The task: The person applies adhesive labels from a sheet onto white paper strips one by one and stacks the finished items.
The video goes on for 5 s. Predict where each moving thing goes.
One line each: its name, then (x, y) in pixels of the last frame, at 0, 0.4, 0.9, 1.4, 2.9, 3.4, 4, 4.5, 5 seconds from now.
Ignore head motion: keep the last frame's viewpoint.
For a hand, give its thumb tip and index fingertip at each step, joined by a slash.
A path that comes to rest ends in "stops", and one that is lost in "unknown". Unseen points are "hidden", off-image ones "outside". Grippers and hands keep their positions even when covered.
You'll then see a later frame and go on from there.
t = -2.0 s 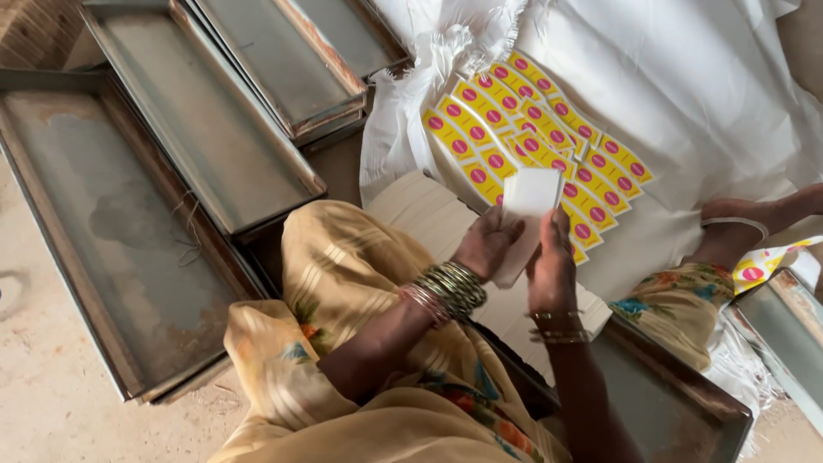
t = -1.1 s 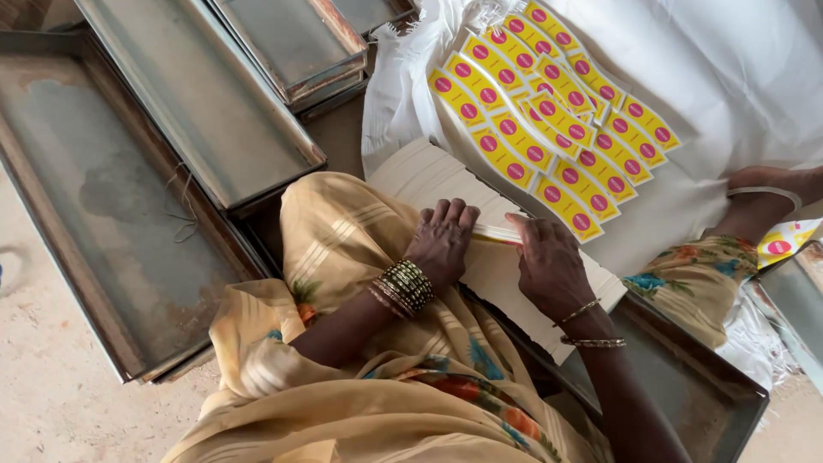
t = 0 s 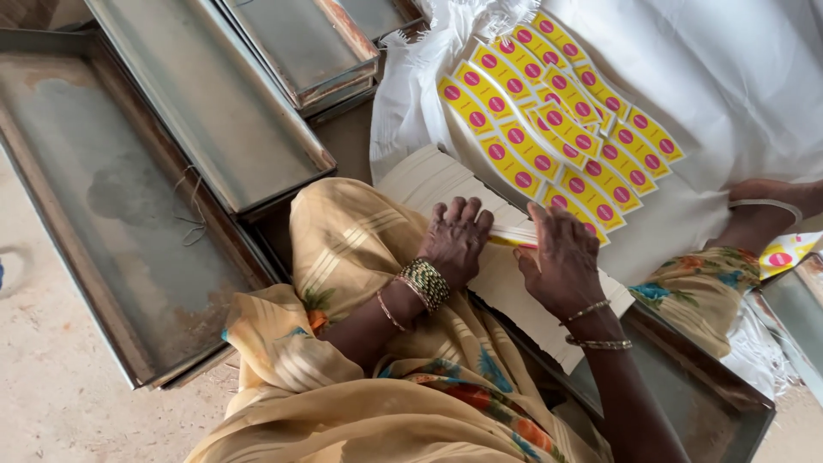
stack of yellow and pink paper labels: (512, 237) (503, 230) (519, 233) (503, 237) (515, 225) (501, 234) (541, 253) (629, 377) (607, 349)
left hand: (474, 247)/(484, 216) (483, 233)/(487, 219) (501, 249)/(495, 228) (464, 246)/(478, 216) (480, 236)/(481, 209) (474, 241)/(480, 214) (534, 258)/(541, 216) (495, 190)/(499, 184) (472, 185)/(477, 181)
right hand: (521, 256)/(532, 204) (527, 243)/(526, 204) (528, 238)/(552, 199) (514, 257)/(526, 211) (526, 238)/(532, 203) (522, 252)/(531, 221) (559, 277)/(579, 263) (633, 366)/(654, 371) (610, 333)/(640, 331)

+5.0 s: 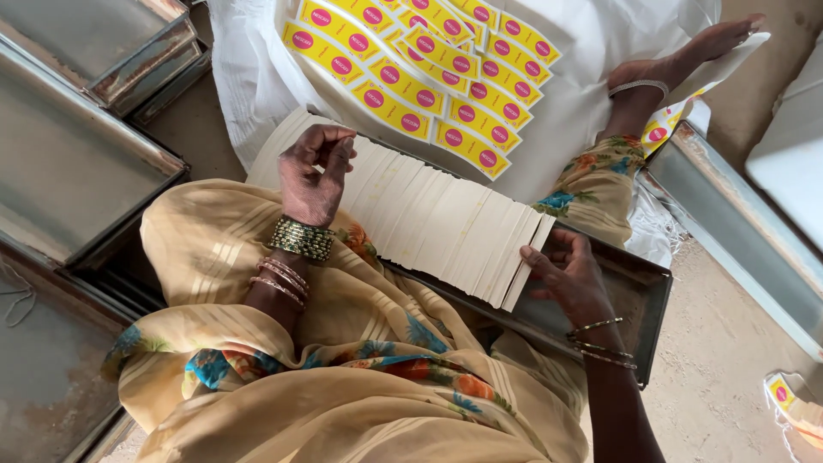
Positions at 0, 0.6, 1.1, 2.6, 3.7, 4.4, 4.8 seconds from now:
bunch of yellow and pink paper labels: (438, 41) (438, 41) (438, 41) (404, 21) (406, 17) outside (463, 64)
left hand: (348, 141)/(351, 135) (348, 143)/(352, 138) (350, 147)/(347, 138) (342, 35)/(360, 10) (365, 27)/(384, 3) (361, 31)/outside (370, 39)/(373, 36)
right hand: (526, 249)/(552, 236) (527, 231)/(544, 208) (516, 201)/(530, 181) (425, 78)/(417, 40) (417, 56)/(419, 31) (474, 4)/outside (485, 89)/(484, 72)

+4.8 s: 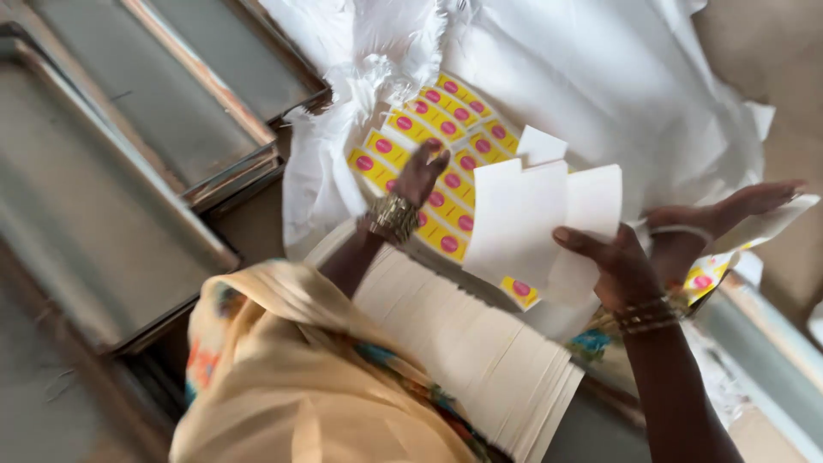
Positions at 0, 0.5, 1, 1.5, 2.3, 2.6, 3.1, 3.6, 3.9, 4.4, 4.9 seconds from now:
bunch of yellow and pink paper labels: (540, 221) (499, 350) (555, 397) (507, 425) (495, 387) (506, 390) (522, 395) (520, 403) (522, 401) (517, 404) (517, 411)
left hand: (442, 155)/(445, 149) (456, 314)/(462, 296) (409, 316)/(462, 307) (463, 370)/(482, 350) (461, 362)/(462, 335) (471, 371)/(470, 345) (437, 425)/(441, 383) (446, 345)/(457, 340) (467, 340)/(484, 281) (462, 350)/(466, 316) (436, 351)/(435, 332)
right hand: (556, 236)/(556, 214) (518, 346)/(512, 322) (547, 381)/(560, 355) (515, 418)/(499, 390) (535, 362)/(543, 333) (529, 360)/(538, 332) (546, 358)/(551, 331) (540, 366)/(539, 337) (550, 371)/(545, 344) (546, 381)/(542, 353) (546, 381)/(540, 355)

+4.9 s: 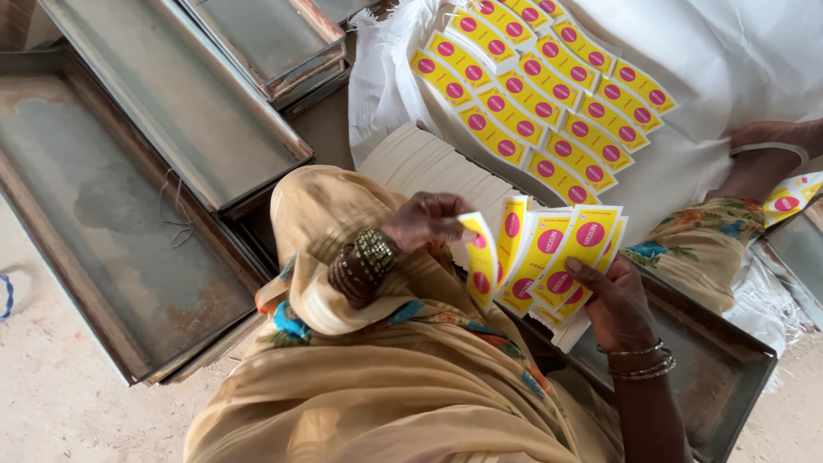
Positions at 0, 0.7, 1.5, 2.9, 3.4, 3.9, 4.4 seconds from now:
bunch of yellow and pink paper labels: (543, 258) (535, 250) (521, 239) (537, 224) (523, 241) stops
left hand: (472, 242)/(472, 230) (511, 239)/(508, 228) (478, 209)/(500, 208) (503, 219)/(496, 205) (488, 238)/(492, 208) (485, 240)/(491, 216) (486, 236)/(489, 220)
right hand: (575, 267)/(571, 248) (547, 260)/(564, 242) (525, 234)/(534, 214) (561, 246)/(572, 224) (545, 257)/(574, 219) (539, 264)/(570, 214) (545, 254)/(550, 229)

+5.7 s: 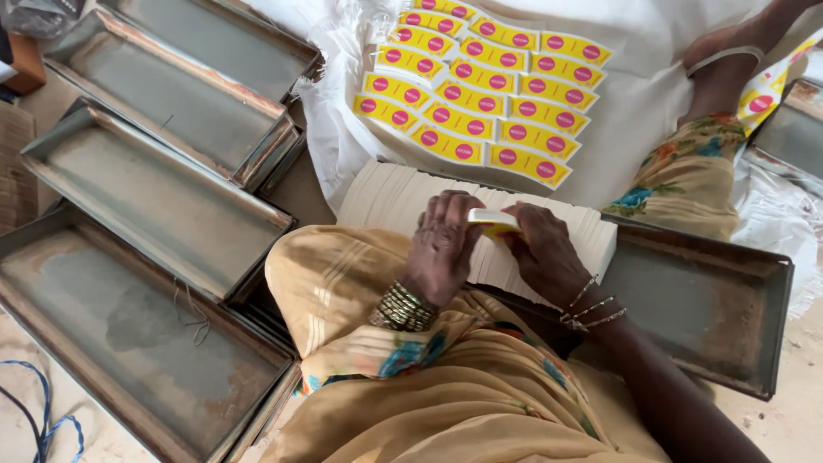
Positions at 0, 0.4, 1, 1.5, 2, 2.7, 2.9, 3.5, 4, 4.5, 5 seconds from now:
bunch of yellow and pink paper labels: (492, 223) (490, 222) (514, 229) (649, 259) (598, 266) (597, 275) (597, 275) (602, 277) hidden hidden hidden
left hand: (481, 223)/(474, 198) (453, 239)/(455, 219) (483, 233)/(497, 211) (493, 224)/(496, 197) (521, 262)/(526, 245) (568, 324)/(553, 297) (567, 320)/(549, 293) (475, 239)/(452, 241) (409, 123)/(402, 109) (417, 123)/(408, 103) (419, 120)/(406, 99)
right hand: (507, 238)/(509, 216) (518, 234)/(514, 201) (541, 256)/(542, 232) (643, 273)/(668, 273) (599, 271)/(616, 278) (598, 230)/(609, 206) (596, 230)/(607, 209) (589, 215)/(597, 186) (464, 87)/(468, 70) (425, 63)/(412, 36) (372, 49)/(373, 46)

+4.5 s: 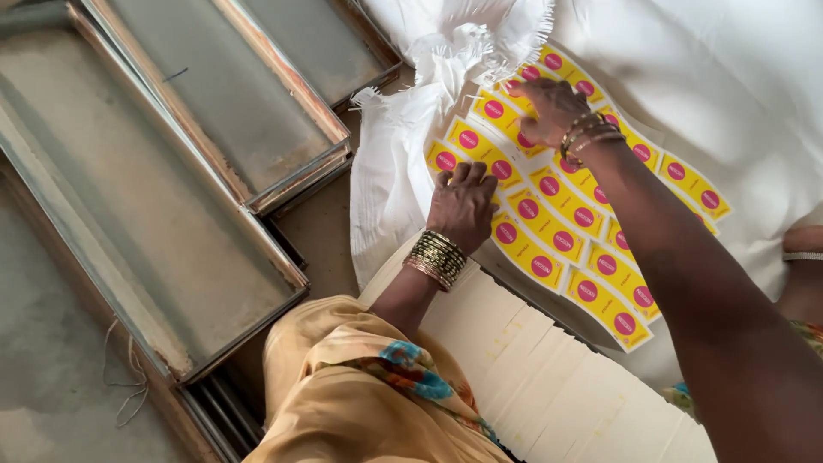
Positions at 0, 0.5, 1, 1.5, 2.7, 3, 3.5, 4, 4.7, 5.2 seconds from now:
small stack of yellow and pink paper labels: (568, 73) (568, 73) (568, 73) (568, 73) (568, 73) (568, 73) (568, 63) (564, 73) (586, 58) (538, 120)
left hand: (495, 209)/(493, 180) (499, 207)/(493, 175) (515, 222)/(515, 188) (516, 218)/(511, 192) (531, 194)/(534, 162) (532, 193)/(536, 162) (530, 189)/(533, 160) (528, 187)/(533, 153) (525, 191)/(534, 146) (529, 183)/(525, 150)
right hand: (520, 128)/(517, 88) (448, 61)/(451, 58) (427, 76)/(450, 78) (523, 34)/(523, 37) (489, 118)/(492, 93) (497, 109)/(499, 85) (561, 47)/(566, 45) (546, 64)/(553, 67) (584, 47)/(581, 46) (521, 111)/(546, 102)

